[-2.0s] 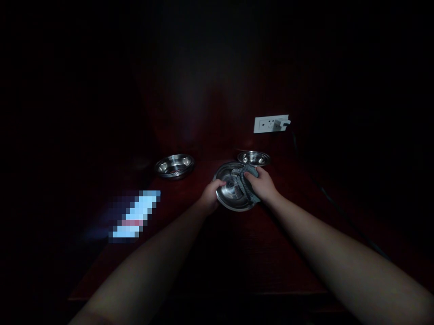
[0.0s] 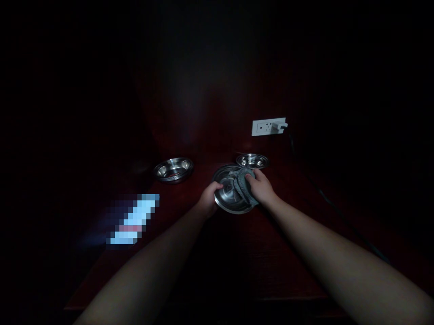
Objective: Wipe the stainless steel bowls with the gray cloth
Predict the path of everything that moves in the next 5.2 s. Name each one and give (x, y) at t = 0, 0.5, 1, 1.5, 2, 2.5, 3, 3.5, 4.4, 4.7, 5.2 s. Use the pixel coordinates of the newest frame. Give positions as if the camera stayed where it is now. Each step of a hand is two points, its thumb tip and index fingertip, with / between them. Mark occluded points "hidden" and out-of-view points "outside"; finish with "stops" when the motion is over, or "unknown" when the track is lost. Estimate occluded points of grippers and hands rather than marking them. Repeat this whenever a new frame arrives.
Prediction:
stainless steel bowl: (233, 190) (233, 189) (233, 190) (234, 185) (228, 182) (231, 183) (232, 185) (234, 187) (234, 186) (238, 191) (240, 196)
left hand: (224, 185)/(231, 182) (224, 186)/(231, 182) (223, 185)/(231, 182) (223, 180)/(228, 174) (220, 180)/(219, 172) (223, 183)/(221, 173) (223, 182)/(224, 174) (224, 181)/(225, 174) (223, 179)/(232, 177) (225, 181)/(235, 181) (226, 184)/(236, 186)

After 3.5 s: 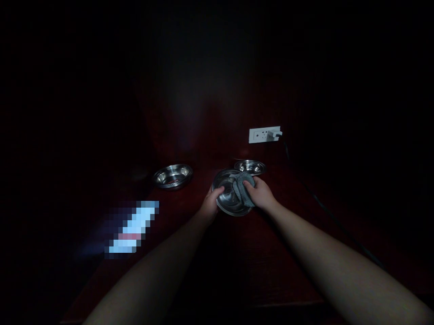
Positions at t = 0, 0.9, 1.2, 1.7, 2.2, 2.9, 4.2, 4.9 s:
stainless steel bowl: (233, 193) (233, 192) (237, 196) (239, 201) (241, 208) (236, 209) (238, 198) (237, 192)
left hand: (224, 187)/(224, 180) (222, 185)/(231, 183) (224, 187)/(234, 187) (225, 190)/(235, 192) (228, 192)/(238, 196) (221, 193)/(236, 195) (214, 181)/(236, 185) (227, 204)/(230, 198)
right hand: (245, 181)/(244, 182) (245, 181)/(243, 181) (246, 182)/(245, 180) (244, 184)/(244, 182) (241, 188)/(247, 187) (241, 184)/(247, 188) (246, 175)/(250, 185) (251, 172)/(249, 182)

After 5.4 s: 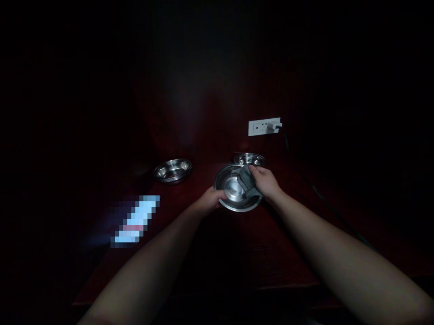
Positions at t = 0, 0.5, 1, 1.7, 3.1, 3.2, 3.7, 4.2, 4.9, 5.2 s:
stainless steel bowl: (236, 185) (235, 186) (230, 182) (230, 181) (229, 181) (229, 181) (230, 182) (232, 184) (238, 191) (240, 194)

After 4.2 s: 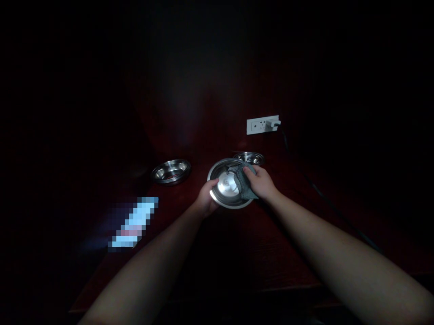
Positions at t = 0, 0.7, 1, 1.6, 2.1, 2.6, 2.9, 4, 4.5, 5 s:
stainless steel bowl: (231, 183) (237, 190) (239, 194) (236, 192) (236, 192) (237, 192) (238, 193) (236, 186) stops
left hand: (219, 179)/(229, 177) (223, 183)/(234, 183) (224, 183)/(236, 185) (222, 179)/(234, 178) (222, 179)/(235, 179) (223, 179)/(236, 179) (223, 180)/(235, 179) (229, 194)/(228, 180) (229, 197)/(231, 186) (230, 191)/(228, 176)
right hand: (244, 167)/(243, 174) (243, 170)/(243, 173) (243, 170)/(241, 172) (239, 174)/(239, 174) (239, 179)/(239, 175) (239, 178)/(239, 175) (239, 179)/(240, 176) (244, 176)/(244, 172) stops

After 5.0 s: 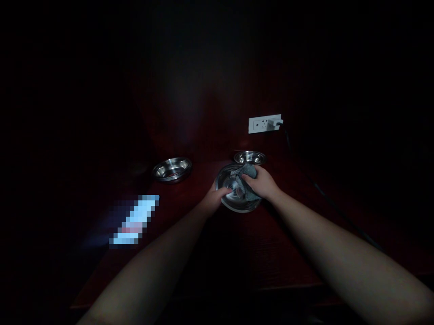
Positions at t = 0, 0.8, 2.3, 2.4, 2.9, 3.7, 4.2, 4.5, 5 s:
stainless steel bowl: (239, 188) (231, 174) (241, 186) (242, 186) (235, 181) (235, 183) (239, 187) stops
gray cloth: (248, 180) (247, 179) (252, 178) (252, 179) (246, 171) (245, 174) (245, 174) (247, 177) (247, 177)
left hand: (232, 190)/(229, 175) (229, 181)/(219, 166) (234, 194)/(233, 172) (234, 194)/(233, 172) (228, 188)/(222, 174) (226, 192)/(223, 174) (227, 194)/(228, 176) (228, 191)/(228, 177) (230, 190)/(229, 177)
right hand: (244, 175)/(245, 172) (245, 174)/(244, 170) (248, 174)/(249, 172) (248, 174)/(250, 171) (246, 172)/(252, 166) (244, 173)/(244, 173) (253, 166)/(251, 171) (252, 167)/(253, 173) (250, 165)/(254, 174)

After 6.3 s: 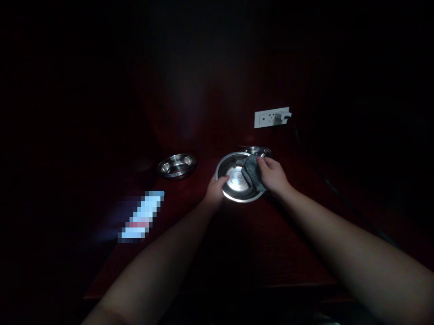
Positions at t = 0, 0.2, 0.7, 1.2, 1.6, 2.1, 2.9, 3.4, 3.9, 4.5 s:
stainless steel bowl: (241, 177) (242, 177) (243, 179) (244, 181) (244, 181) (243, 183) (243, 183) (242, 187) stops
left hand: (229, 177)/(228, 169) (230, 178)/(229, 168) (230, 178)/(230, 167) (232, 179)/(231, 168) (233, 179)/(231, 170) (232, 179)/(230, 170) (232, 179)/(230, 171) (231, 177)/(233, 172) (227, 176)/(236, 176) (228, 179)/(237, 177)
right hand: (258, 157)/(257, 168) (258, 156)/(258, 168) (259, 156)/(258, 169) (257, 157)/(258, 169) (255, 158)/(257, 170) (253, 161)/(254, 171) (251, 163)/(251, 169) (250, 165)/(248, 170) (247, 167)/(246, 171) (247, 168)/(246, 171)

